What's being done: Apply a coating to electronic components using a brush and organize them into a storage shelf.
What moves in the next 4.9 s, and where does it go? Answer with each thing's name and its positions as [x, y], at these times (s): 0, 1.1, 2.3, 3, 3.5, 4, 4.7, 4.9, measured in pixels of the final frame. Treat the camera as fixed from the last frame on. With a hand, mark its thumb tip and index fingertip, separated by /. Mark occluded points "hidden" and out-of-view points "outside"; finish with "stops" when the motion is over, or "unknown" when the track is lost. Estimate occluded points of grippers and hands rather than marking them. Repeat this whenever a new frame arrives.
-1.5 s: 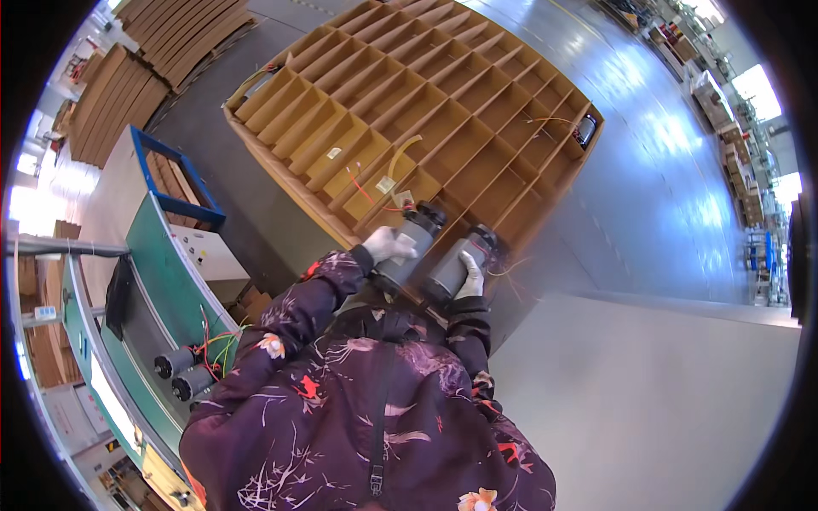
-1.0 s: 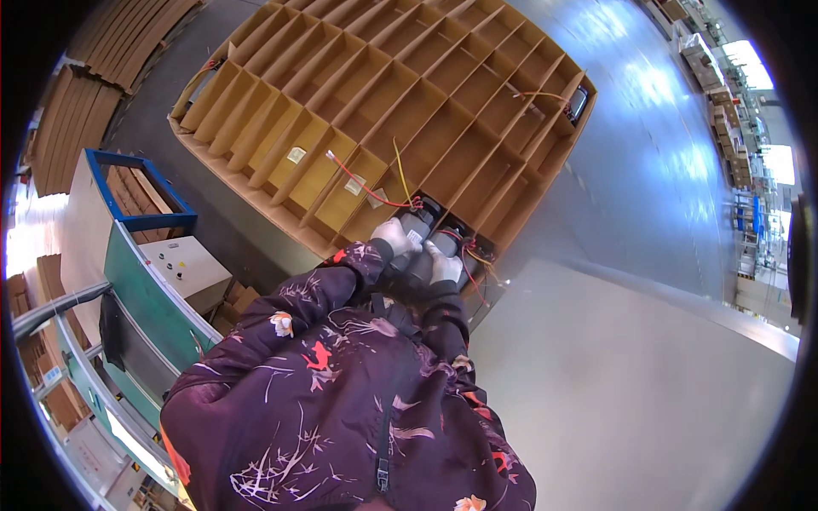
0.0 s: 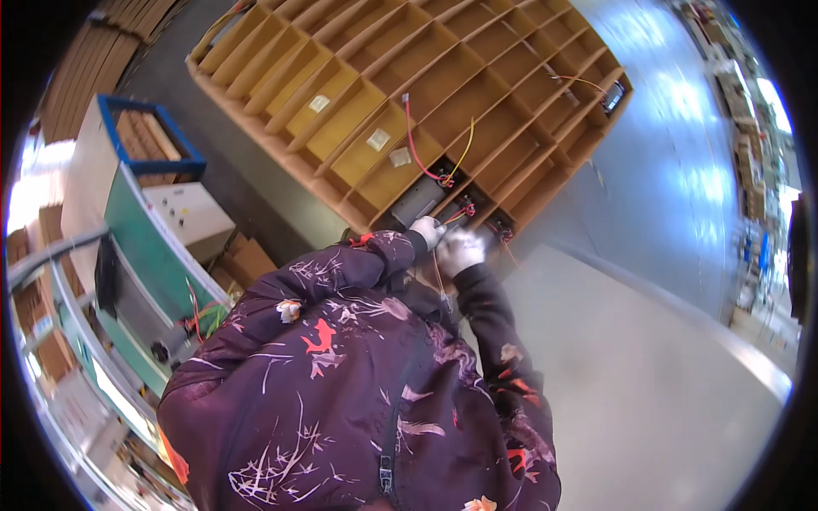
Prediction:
left hand: [445, 228]/[438, 229] [440, 266]/[431, 256] [453, 272]/[449, 270] [474, 280]/[465, 263] [472, 280]/[463, 266] [446, 242]/[428, 226] [362, 342]/[351, 343] [351, 396]/[349, 412]
right hand: [444, 249]/[448, 237] [457, 254]/[450, 237] [489, 274]/[476, 252] [473, 264]/[466, 250] [434, 173]/[437, 160] [447, 223]/[435, 209] [449, 191]/[450, 179] [409, 217]/[400, 203]

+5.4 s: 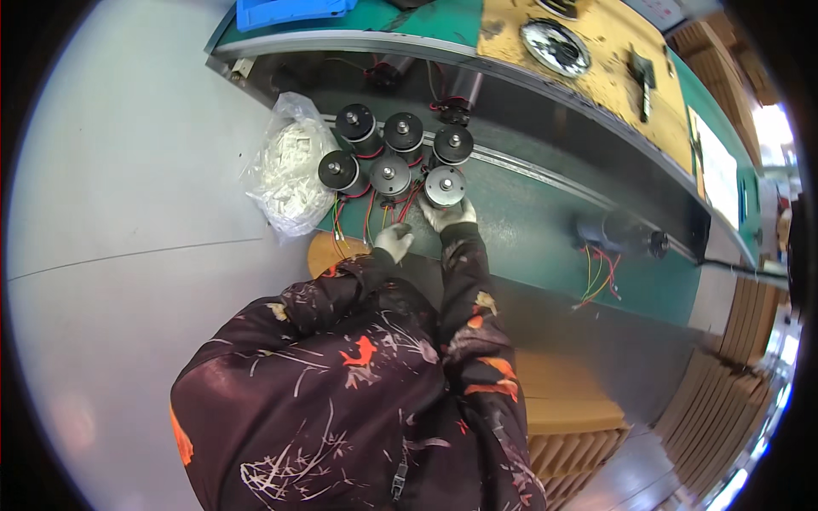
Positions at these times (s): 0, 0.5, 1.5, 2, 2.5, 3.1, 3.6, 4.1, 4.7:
grey cylindrical motor with wires: [444, 188] [455, 190] [553, 414] [466, 508] [468, 470] [468, 447] [476, 446] stops
grey cylindrical motor with wires: [390, 176] [390, 176] [385, 223] [516, 312] [509, 460] [492, 451] [496, 444] stops
left hand: [411, 235]/[409, 228] [380, 210]/[381, 214] [381, 210]/[383, 210] [513, 311]/[516, 297] [505, 463]/[508, 455] [486, 460]/[498, 453] [452, 460]/[460, 454] [469, 432]/[472, 426] [455, 424]/[464, 427]
right hand: [467, 194]/[443, 181] [463, 195]/[446, 188] [555, 433]/[557, 399] outside/[463, 506] [468, 474]/[470, 463] [477, 449]/[458, 441] outside [455, 453]/[470, 456] [456, 435]/[455, 433]

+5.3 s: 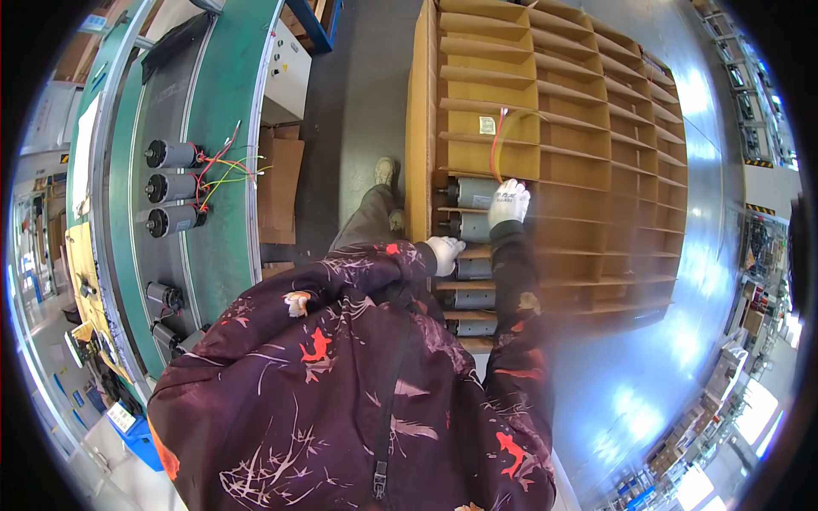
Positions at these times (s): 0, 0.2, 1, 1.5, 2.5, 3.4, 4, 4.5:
grey cylindrical motor with wires: [192, 350] [192, 350] [192, 350] [192, 350] [196, 347] [212, 290] [316, 205] [514, 279]
grey cylindrical motor with wires: [202, 376] [202, 376] [202, 376] [202, 376] [202, 376] [213, 362] [244, 282] [384, 164]
left hand: [451, 261]/[460, 247] [458, 235]/[470, 217] [304, 224]/[302, 215] [261, 292]/[258, 293] [234, 337]/[234, 350] [219, 370]/[213, 361] [245, 293]/[251, 287] [383, 168]/[389, 162]
right hand: [502, 196]/[509, 189] [486, 223]/[491, 208] [480, 221]/[486, 219] [358, 182]/[368, 173] [203, 326]/[218, 328] [208, 273]/[221, 279] [350, 181]/[329, 186] [543, 289]/[534, 262]

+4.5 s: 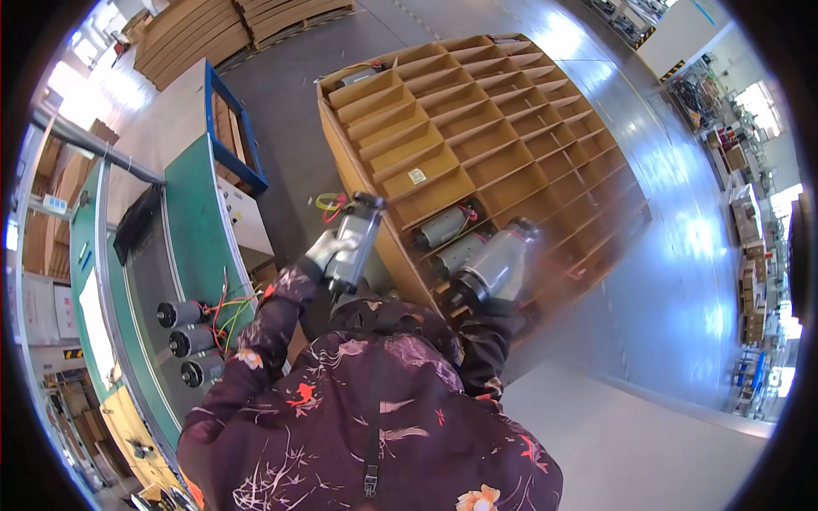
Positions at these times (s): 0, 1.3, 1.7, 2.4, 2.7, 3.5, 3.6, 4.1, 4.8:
grey cylindrical motor with wires: [496, 262] [438, 204] [431, 207] [425, 206] [425, 206] [425, 206] [425, 206] [425, 206] hidden
grey cylindrical motor with wires: [354, 243] [414, 183] [410, 177] stops
left hand: [355, 245]/[358, 241] [417, 194]/[412, 181] [411, 198]/[409, 179] [421, 241]/[426, 217] [425, 246]/[427, 227] [430, 251]/[425, 244] [426, 249]/[422, 240] [417, 224]/[416, 209] [336, 286]/[330, 285]
right hand: [523, 254]/[505, 244] [432, 199]/[447, 214] [444, 194]/[448, 189] [433, 224]/[429, 210] [443, 238]/[434, 224] [438, 174]/[442, 167] [430, 178]/[431, 173] [430, 216]/[420, 205] [433, 211]/[438, 202]

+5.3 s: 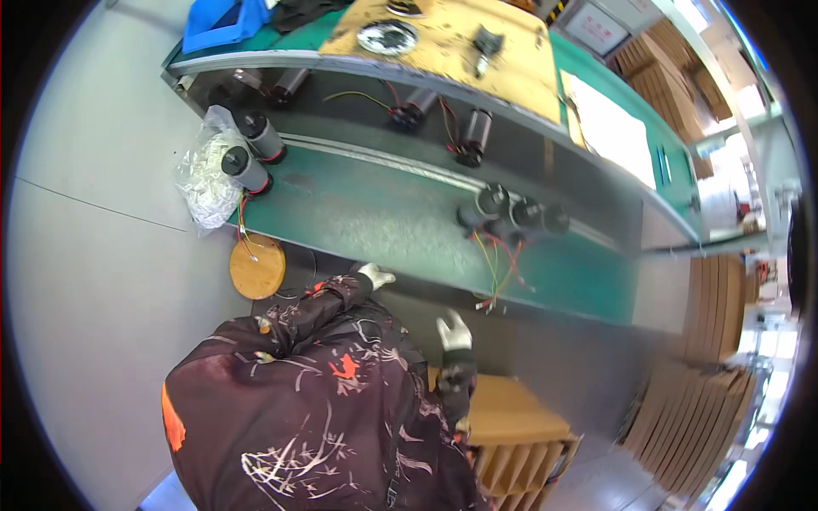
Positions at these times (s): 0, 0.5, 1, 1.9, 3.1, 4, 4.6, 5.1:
grey cylindrical motor with wires: [414, 107] [412, 134] [410, 163] [373, 164] [366, 176] stops
black-stained paint brush: [484, 56] [484, 56] [484, 56] [484, 56] [421, 23] [381, 146] [429, 23] [405, 132]
left hand: [393, 279]/[389, 277] [311, 243]/[309, 244] [381, 173]/[374, 169] [385, 186]/[365, 154] [288, 258]/[294, 258] [292, 261]/[300, 258] [292, 278]/[298, 278] [293, 278]/[299, 278]
right hand: [439, 320]/[450, 310] [465, 166]/[478, 162] [376, 191]/[388, 180] [473, 95]/[483, 72] [420, 13]/[429, 19] [376, 138]/[384, 141] [425, 9]/[435, 17] [404, 122]/[410, 121]

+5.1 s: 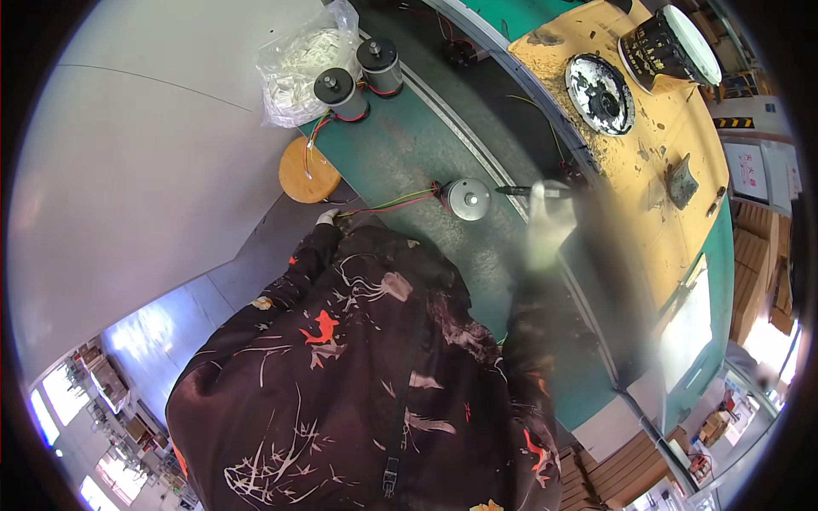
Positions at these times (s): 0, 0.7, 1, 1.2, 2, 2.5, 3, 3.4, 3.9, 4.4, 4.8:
grey cylindrical motor with wires: [465, 199] [465, 199] [465, 199] [465, 199] [418, 97] [409, 99] stops
grey cylindrical motor with wires: hidden hidden hidden hidden hidden hidden [555, 212] [499, 227] [508, 213] [489, 204] [489, 204]
black-stained paint brush: [530, 192] [515, 195] [516, 196] [549, 233] [516, 278] [522, 334] [513, 333] [515, 330] [527, 294] [660, 128] [641, 128]
left hand: [334, 207]/[340, 209] [332, 209]/[337, 210] [333, 197]/[316, 191] [426, 211]/[423, 168] [419, 107]/[418, 68] [559, 218]/[560, 201] [504, 212]/[503, 201] [476, 235]/[488, 213] [497, 219]/[506, 174] [385, 206]/[383, 201] [359, 208]/[355, 207]
right hand: [538, 183]/[544, 186] [523, 186]/[527, 193] [527, 190]/[531, 193] [567, 228]/[561, 231] [537, 286]/[526, 288] [533, 348]/[524, 343] [526, 343]/[518, 336] [530, 338]/[521, 329] [556, 298]/[543, 290] [675, 124]/[676, 128] [651, 124]/[653, 129]

